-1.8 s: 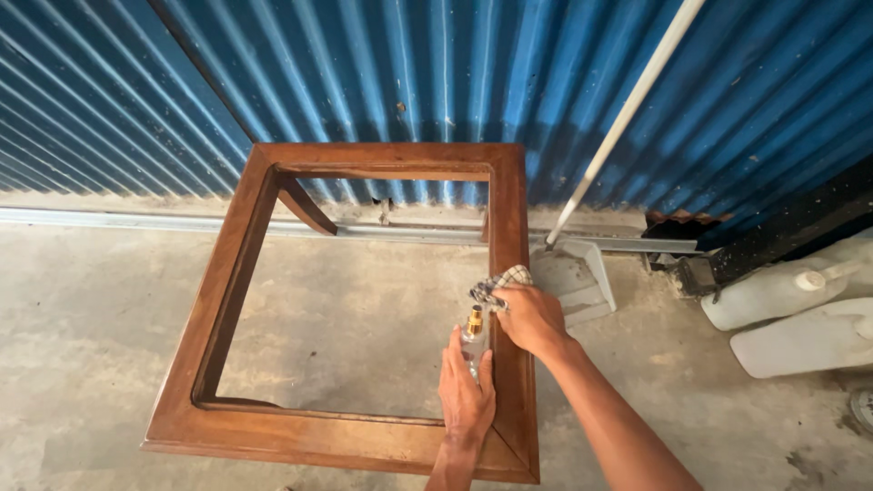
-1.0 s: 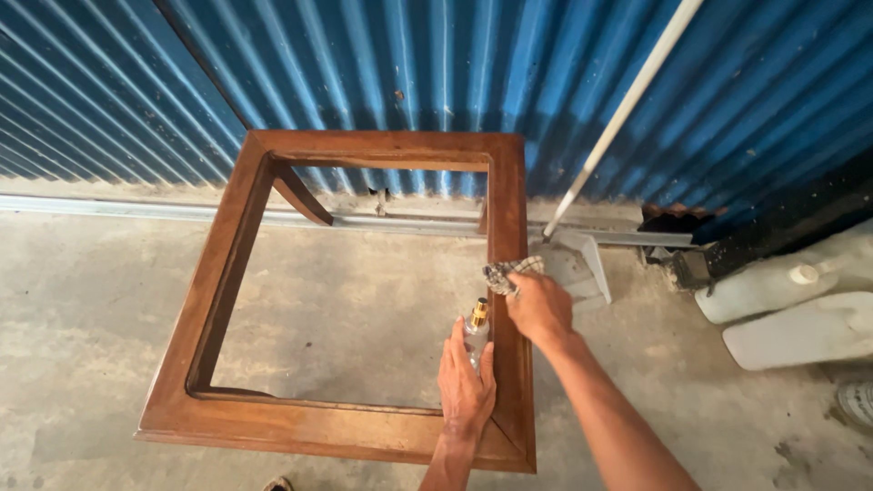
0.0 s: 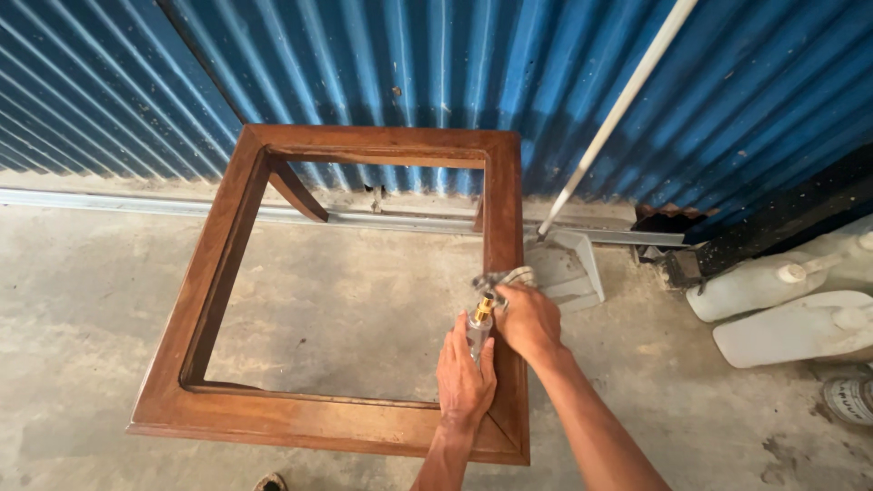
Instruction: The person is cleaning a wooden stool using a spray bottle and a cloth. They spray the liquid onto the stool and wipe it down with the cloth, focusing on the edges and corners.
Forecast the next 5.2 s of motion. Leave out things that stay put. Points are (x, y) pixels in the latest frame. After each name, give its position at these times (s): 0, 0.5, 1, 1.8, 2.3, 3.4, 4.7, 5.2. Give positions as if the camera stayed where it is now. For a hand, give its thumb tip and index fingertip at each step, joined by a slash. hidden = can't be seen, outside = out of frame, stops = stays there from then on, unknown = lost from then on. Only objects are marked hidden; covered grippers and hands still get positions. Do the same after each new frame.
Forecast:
clear spray bottle with gold nozzle: (479, 331) (478, 332) (476, 332) (476, 342) (470, 350) (464, 379) (436, 380) (433, 392)
checkered cloth: (505, 284) (504, 289) (504, 298) (515, 317) (532, 341) (525, 332) (543, 324) (498, 339)
left hand: (490, 340)/(462, 310) (489, 340)/(461, 310) (488, 341)/(460, 311) (489, 344)/(463, 316) (475, 354)/(449, 287) (478, 330)/(477, 291) (452, 348)/(447, 299) (444, 386)/(429, 331)
right hand: (496, 309)/(498, 287) (496, 318)/(496, 294) (496, 329)/(493, 305) (508, 340)/(506, 318) (528, 333)/(521, 327) (537, 325)/(518, 317) (540, 333)/(538, 319) (497, 369)/(493, 351)

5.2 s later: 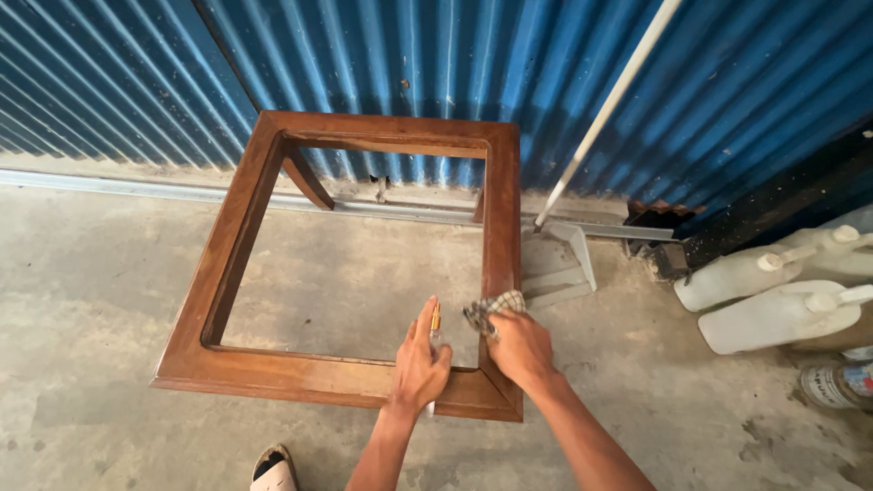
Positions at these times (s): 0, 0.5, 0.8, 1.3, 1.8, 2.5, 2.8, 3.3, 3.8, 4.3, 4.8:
clear spray bottle with gold nozzle: (432, 355) (440, 358) (441, 354) (444, 353) (444, 350) (443, 348) (444, 350) (446, 350) (447, 352) (442, 357) (358, 368)
checkered cloth: (494, 311) (494, 309) (511, 301) (501, 320) (500, 334) (494, 351) (509, 367) (510, 374) (507, 374) (493, 373) (494, 371)
left hand: (443, 350)/(431, 300) (447, 355)/(432, 302) (448, 355)/(433, 304) (450, 355)/(434, 304) (450, 353)/(437, 304) (448, 353)/(440, 303) (450, 354)/(443, 304) (450, 354)/(445, 303) (452, 356)/(447, 307) (450, 363)/(443, 312) (367, 365)/(359, 317)
right hand: (492, 338)/(489, 322) (492, 336)/(488, 316) (511, 321)/(510, 301) (508, 344)/(501, 326) (504, 359)/(502, 344) (489, 377)/(489, 354) (505, 394)/(507, 370) (503, 398)/(508, 378) (495, 393)/(504, 374) (480, 392)/(490, 370) (479, 392)/(491, 373)

